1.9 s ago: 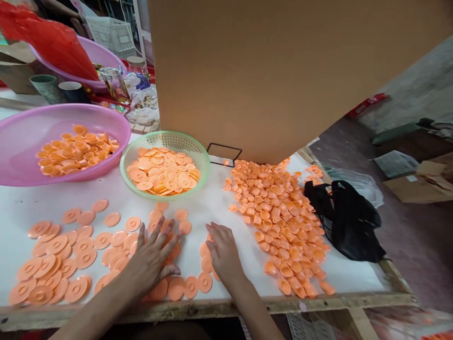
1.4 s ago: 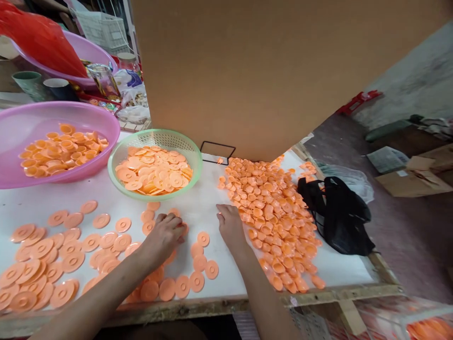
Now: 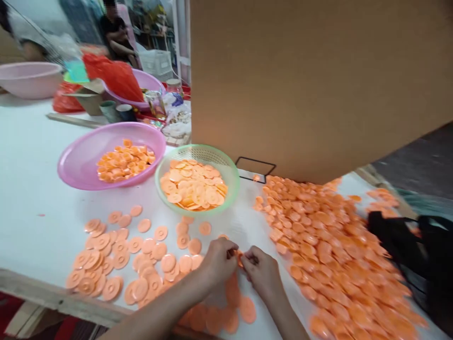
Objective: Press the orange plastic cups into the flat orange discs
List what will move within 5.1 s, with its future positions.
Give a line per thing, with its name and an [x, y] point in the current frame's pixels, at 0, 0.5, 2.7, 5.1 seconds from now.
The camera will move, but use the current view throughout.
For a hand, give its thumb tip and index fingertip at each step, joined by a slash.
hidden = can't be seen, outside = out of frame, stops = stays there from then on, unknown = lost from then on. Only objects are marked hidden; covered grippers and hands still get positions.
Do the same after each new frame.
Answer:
right hand: [242, 254]/[245, 263] [241, 256]/[238, 260] [257, 247]/[253, 237] [269, 233]/[266, 234]

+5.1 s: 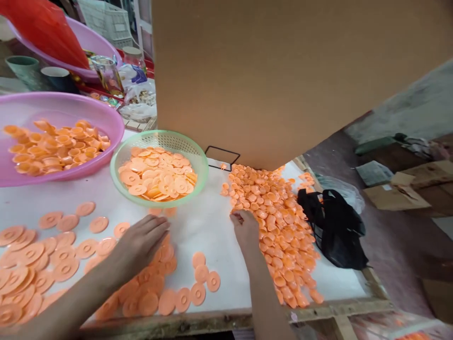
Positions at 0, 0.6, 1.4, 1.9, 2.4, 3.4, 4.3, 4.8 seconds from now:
small orange plastic cup: [233, 216] [233, 231] [197, 240] [194, 236] [193, 215] stops
small orange plastic cup: hidden hidden hidden hidden [234, 240] [221, 246] [210, 245] [209, 226]
flat orange disc: hidden hidden hidden hidden [203, 265] [207, 250] [206, 244] hidden
left hand: [165, 230]/[172, 221] [194, 248]/[202, 246] [192, 243]/[198, 241] [191, 239]/[192, 245] [197, 259]/[202, 256] [204, 250]/[205, 249] [205, 245]/[206, 252] [197, 231]/[200, 235]
right hand: [233, 214]/[231, 215] [234, 228]/[233, 230] [201, 240]/[198, 243] [197, 239]/[194, 242] [234, 238]/[231, 239] [221, 249]/[220, 253] [212, 247]/[210, 253] [252, 250]/[248, 242]

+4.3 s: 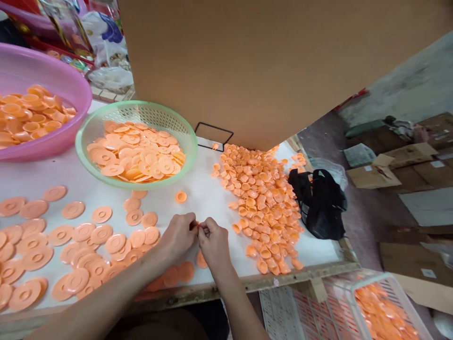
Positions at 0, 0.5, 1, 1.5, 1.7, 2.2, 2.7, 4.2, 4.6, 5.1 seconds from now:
small orange plastic cup: [200, 225] [205, 212] stops
small orange plastic cup: hidden [238, 227] [196, 234] [193, 230] [186, 208] stops
flat orange disc: hidden [182, 232] [191, 235] [190, 231] hidden hidden hidden hidden hidden hidden
small orange plastic cup: hidden hidden hidden [234, 206] [235, 205] [227, 247] [206, 245] [205, 201] stops
flat orange disc: [202, 259] [202, 259] [202, 259] [202, 259] [202, 259] [203, 247] [202, 247] hidden hidden hidden
small orange plastic cup: hidden hidden hidden hidden hidden hidden hidden [200, 246] [199, 237] [205, 215]
flat orange disc: hidden hidden hidden hidden [189, 273] [189, 273] [189, 273] [196, 246] [197, 237] hidden
left hand: [194, 226]/[195, 232] [186, 212]/[189, 216] [189, 236]/[193, 239] [191, 229]/[190, 236] [188, 215]/[185, 208] [201, 250]/[204, 246] [199, 246]/[202, 249] [197, 248]/[201, 244] [199, 239]/[199, 241] [176, 266]/[179, 267]
right hand: [201, 227]/[199, 232] [242, 228]/[238, 221] [199, 235]/[200, 239] [200, 229]/[197, 235] [234, 209]/[229, 202] [223, 248]/[226, 240] [208, 245]/[209, 252] [205, 245]/[206, 252] [203, 238]/[201, 243] [244, 221]/[235, 216]

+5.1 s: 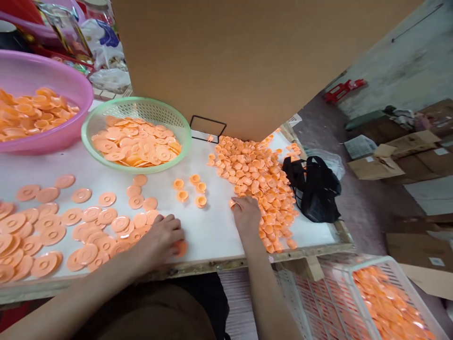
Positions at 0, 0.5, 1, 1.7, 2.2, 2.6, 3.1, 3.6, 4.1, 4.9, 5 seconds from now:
small orange plastic cup: [233, 203] [202, 227] [199, 223] [195, 211] stops
flat orange disc: [180, 247] [197, 228] [196, 224] hidden hidden hidden hidden hidden hidden hidden hidden
small orange plastic cup: hidden hidden hidden [237, 212] [226, 222] [191, 228] [189, 223] [185, 232] [186, 240] [160, 189] [160, 189]
flat orange disc: hidden hidden [161, 221] [176, 224] [187, 225] [186, 230] [186, 225] [183, 234] [184, 241] hidden hidden
left hand: [174, 245]/[178, 245] [193, 229]/[194, 231] [196, 224]/[196, 231] [176, 226]/[178, 232] [185, 227]/[184, 226] [185, 232]/[182, 232] [187, 226]/[183, 234] [185, 234]/[184, 233] [183, 242]/[192, 234] [165, 227]/[172, 227] [169, 226]/[173, 229]
right hand: [237, 204]/[229, 200] [203, 226]/[203, 229] [201, 224]/[200, 230] [239, 209]/[236, 205] [233, 222]/[227, 221] [192, 229]/[190, 233] [191, 226]/[188, 233] [191, 233]/[189, 232] [192, 244]/[188, 236] [225, 232]/[225, 228] [220, 232]/[219, 226]

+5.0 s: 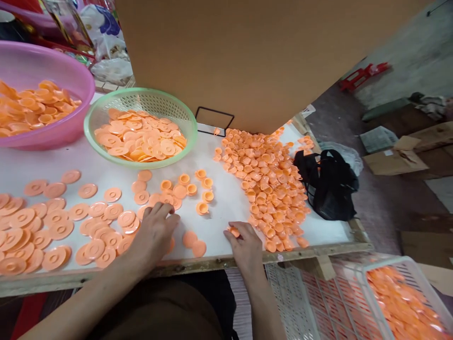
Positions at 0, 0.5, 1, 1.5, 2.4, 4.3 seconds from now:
small orange plastic cup: [234, 231] [230, 225] [229, 227] [209, 233] [207, 217] hidden
flat orange disc: [199, 248] [202, 230] [203, 230] [202, 231] hidden hidden
left hand: [176, 222]/[180, 225] [197, 233]/[196, 239] [202, 231]/[202, 229] [204, 231]/[203, 230] [190, 209]/[195, 205] [207, 238]/[210, 239]
right hand: [229, 229]/[227, 223] [228, 226]/[226, 221] [227, 226]/[227, 217] [211, 231]/[212, 233] [210, 213]/[207, 217] [244, 227]/[238, 226]

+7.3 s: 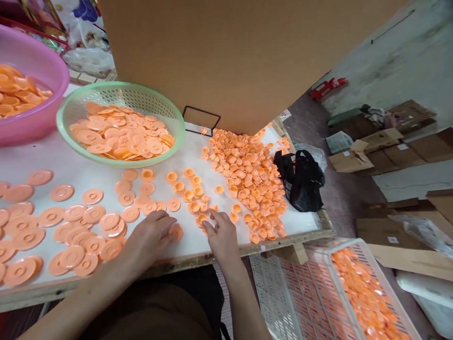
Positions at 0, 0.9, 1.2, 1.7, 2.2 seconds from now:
small orange plastic cup: [206, 225] [177, 230] [177, 229] [201, 220] hidden
flat orange disc: hidden hidden hidden [182, 229] [161, 224]
left hand: [169, 228]/[175, 226] [173, 235]/[178, 230] [172, 229]/[171, 237] [176, 221]/[179, 225] [159, 226]/[160, 221]
right hand: [210, 221]/[208, 212] [179, 231]/[180, 237] [180, 230]/[180, 237] [215, 215]/[206, 207] [182, 218]/[177, 221]

